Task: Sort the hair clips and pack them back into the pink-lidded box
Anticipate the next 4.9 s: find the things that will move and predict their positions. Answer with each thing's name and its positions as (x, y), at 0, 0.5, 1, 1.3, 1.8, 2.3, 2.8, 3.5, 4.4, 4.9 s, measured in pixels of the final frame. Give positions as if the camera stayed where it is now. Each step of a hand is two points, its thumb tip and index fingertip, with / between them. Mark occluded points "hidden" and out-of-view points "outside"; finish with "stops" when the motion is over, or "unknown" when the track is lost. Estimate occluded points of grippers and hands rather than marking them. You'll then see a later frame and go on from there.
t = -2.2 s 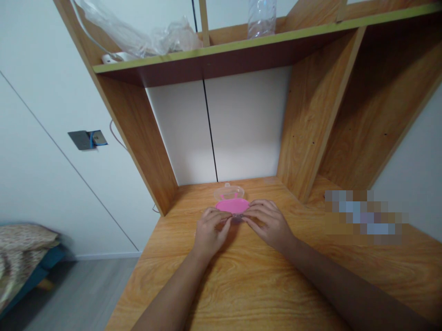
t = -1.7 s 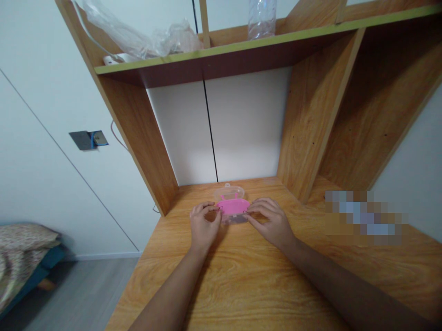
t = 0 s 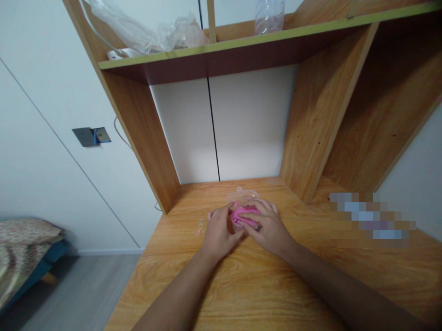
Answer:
clear box with pink lid: (244, 212) (244, 213) (238, 210) (233, 208) stops
small black hair tie: (236, 220) (236, 221) (227, 215) (220, 212) (220, 212) (220, 212) (220, 212) (220, 212) (220, 212) hidden
small pale pink hair tie: (200, 222) (200, 222) hidden hidden hidden hidden hidden hidden (206, 202) (241, 220)
left hand: (244, 229)/(235, 205) (242, 229)/(235, 205) (235, 225)/(226, 201) (227, 221)/(218, 199) (200, 221)/(200, 221) (205, 221)/(206, 222) (204, 219)/(207, 222) (209, 219)/(207, 222) (205, 203)/(206, 202) (239, 221)/(238, 224)
right hand: (242, 223)/(237, 216) (247, 228)/(238, 223) (251, 221)/(242, 211) (254, 218)/(245, 208) (255, 216)/(247, 208) (255, 215)/(247, 207) (255, 215)/(247, 208) (255, 214)/(248, 208) (255, 214)/(247, 208) (246, 225)/(240, 220)

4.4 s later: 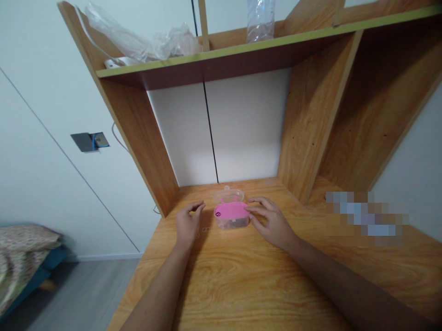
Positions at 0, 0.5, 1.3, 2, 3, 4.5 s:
small pale pink hair tie: (204, 204) (237, 221) (240, 223) (241, 224) (239, 223) (237, 221)
left hand: (203, 206)/(204, 205) (235, 223)/(235, 226) (239, 226)/(244, 223) (239, 229)/(245, 224) (237, 225)/(239, 227) (237, 226)/(237, 222)
right hand: (252, 215)/(244, 209) (243, 227)/(236, 222) stops

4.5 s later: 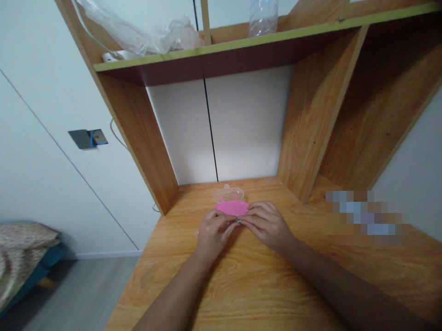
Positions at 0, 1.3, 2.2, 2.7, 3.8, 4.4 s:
left hand: (238, 224)/(237, 220) (217, 215)/(223, 212) (205, 225)/(206, 225) (202, 226)/(202, 226) (234, 224)/(236, 225) (238, 224)/(242, 221)
right hand: (245, 223)/(240, 220) (246, 220)/(240, 213) (249, 218)/(242, 211) (249, 217)/(242, 211) (243, 228)/(239, 220) (246, 224)/(242, 222)

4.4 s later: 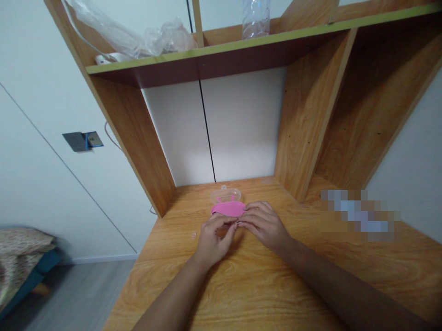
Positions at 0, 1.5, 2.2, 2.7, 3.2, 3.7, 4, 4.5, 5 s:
left hand: (234, 225)/(238, 222) (227, 222)/(231, 218) (227, 222)/(230, 218) (232, 227)/(237, 222) (227, 222)/(214, 197) (233, 229)/(220, 200) (234, 229)/(220, 200) (195, 228)/(199, 221) (196, 236)/(196, 238)
right hand: (242, 225)/(238, 223) (244, 220)/(242, 217) (245, 218)/(243, 215) (240, 224)/(236, 221) (244, 217)/(242, 216) (244, 218)/(242, 215) (244, 219)/(242, 215) (251, 214)/(244, 207) (252, 212)/(245, 205)

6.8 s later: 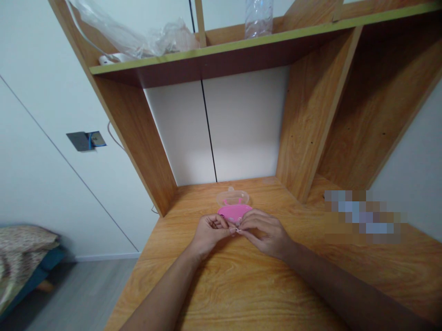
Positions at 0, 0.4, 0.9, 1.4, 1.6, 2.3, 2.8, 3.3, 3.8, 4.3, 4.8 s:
small pale pink hair tie: (235, 230) (236, 219) (238, 219) (235, 226) hidden hidden hidden hidden hidden hidden (237, 225)
left hand: (236, 230)/(225, 231) (229, 221)/(222, 222) (228, 220)/(223, 220) (234, 225)/(226, 227) (229, 221)/(222, 222) (220, 214)/(215, 214) (223, 215)/(219, 215) (224, 216)/(219, 217) (225, 216)/(220, 218) (227, 218)/(221, 218) (236, 227)/(230, 226)
right hand: (242, 233)/(238, 231) (246, 222)/(241, 221) (248, 220)/(246, 219) (243, 227)/(238, 227) (240, 238)/(235, 237) (239, 249)/(236, 246) (239, 251)/(237, 252) (239, 252)/(237, 254) (236, 247)/(234, 245) (236, 254)/(233, 257) (244, 230)/(238, 230)

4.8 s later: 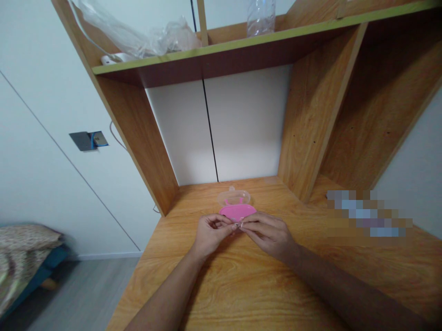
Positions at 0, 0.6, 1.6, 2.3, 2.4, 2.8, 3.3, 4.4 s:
small pale pink hair tie: (239, 225) (238, 226) (238, 228) (237, 227) (238, 227) (239, 228) (251, 210) (249, 215)
left hand: (238, 227)/(232, 226) (239, 227)/(233, 227) (239, 230)/(234, 228) (238, 229)/(233, 228) (238, 229)/(233, 229) (239, 229)/(235, 227) (218, 211)/(221, 215) (235, 227)/(216, 201)
right hand: (246, 230)/(240, 230) (246, 230)/(242, 229) (243, 232)/(235, 229) (243, 232)/(238, 227) (244, 231)/(238, 227) (243, 233)/(236, 229) (252, 210)/(251, 208) (247, 226)/(256, 190)

